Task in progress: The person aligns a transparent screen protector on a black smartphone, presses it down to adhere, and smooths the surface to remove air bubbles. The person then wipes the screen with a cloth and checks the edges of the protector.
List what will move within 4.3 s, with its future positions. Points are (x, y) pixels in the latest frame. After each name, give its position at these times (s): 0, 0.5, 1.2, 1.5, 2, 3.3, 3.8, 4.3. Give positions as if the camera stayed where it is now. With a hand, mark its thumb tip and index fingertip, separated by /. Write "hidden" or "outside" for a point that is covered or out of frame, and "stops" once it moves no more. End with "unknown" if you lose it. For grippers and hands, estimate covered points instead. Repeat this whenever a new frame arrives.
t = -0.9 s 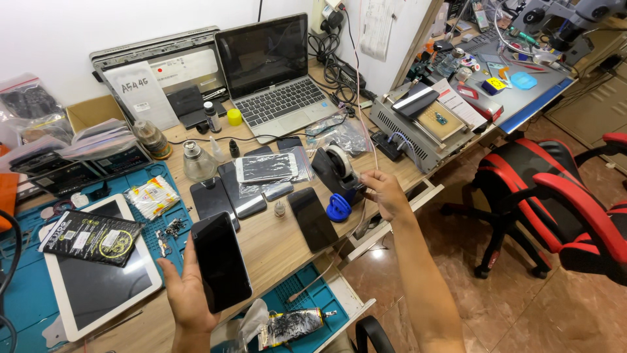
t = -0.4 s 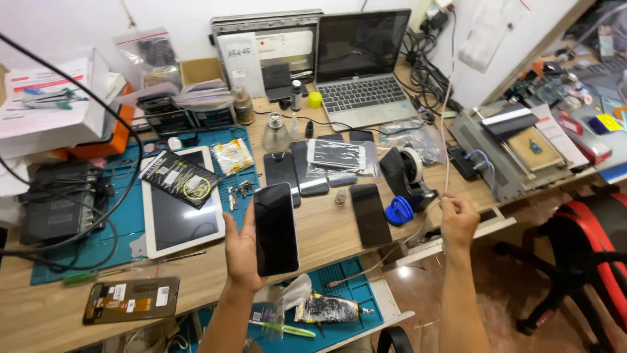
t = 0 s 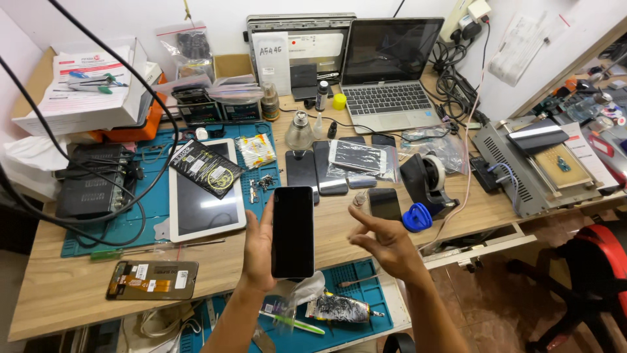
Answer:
black smartphone: (293, 231) (284, 236) (285, 238) (282, 239) (277, 239) (298, 258) (318, 216) (315, 234)
strip of clear tape: (357, 204) (310, 219) (308, 225) (303, 233) (297, 240) hidden hidden hidden
left hand: (242, 214)/(272, 195) (234, 221)/(259, 198) (241, 225)/(261, 197) (246, 231)/(261, 198) (290, 242)/(258, 201) (280, 274)/(320, 230) (292, 223)/(300, 197) (280, 218)/(303, 205)
right hand: (352, 239)/(347, 209) (310, 236)/(310, 216) (306, 238)/(310, 220) (301, 238)/(310, 239) (298, 237)/(298, 241) (339, 221)/(296, 242) (349, 227)/(323, 217) (454, 197)/(450, 196)

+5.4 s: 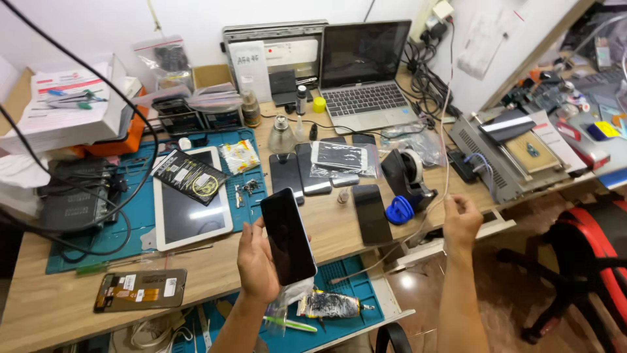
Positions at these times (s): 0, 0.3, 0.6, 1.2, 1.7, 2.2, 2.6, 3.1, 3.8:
black smartphone: (288, 237) (291, 240) (285, 242) (268, 245) (265, 245) (260, 247) (258, 249) (265, 256) (274, 243)
strip of clear tape: (441, 199) (363, 222) (327, 213) (294, 226) (289, 231) (286, 240) (276, 253) (269, 261) hidden
left hand: (247, 225)/(276, 212) (247, 230)/(270, 212) (238, 231)/(266, 210) (218, 233)/(257, 210) (218, 237)/(251, 212) (226, 247)/(245, 213) (283, 262)/(239, 208) (277, 275)/(272, 241) (263, 265)/(270, 228)
right hand: (448, 196)/(448, 197) (366, 232)/(362, 229) (319, 241)/(319, 228) (294, 241)/(295, 229) (288, 244)/(292, 230) (285, 246)/(292, 242) (274, 251)/(273, 246) (264, 263)/(267, 249) (369, 235)/(361, 229)

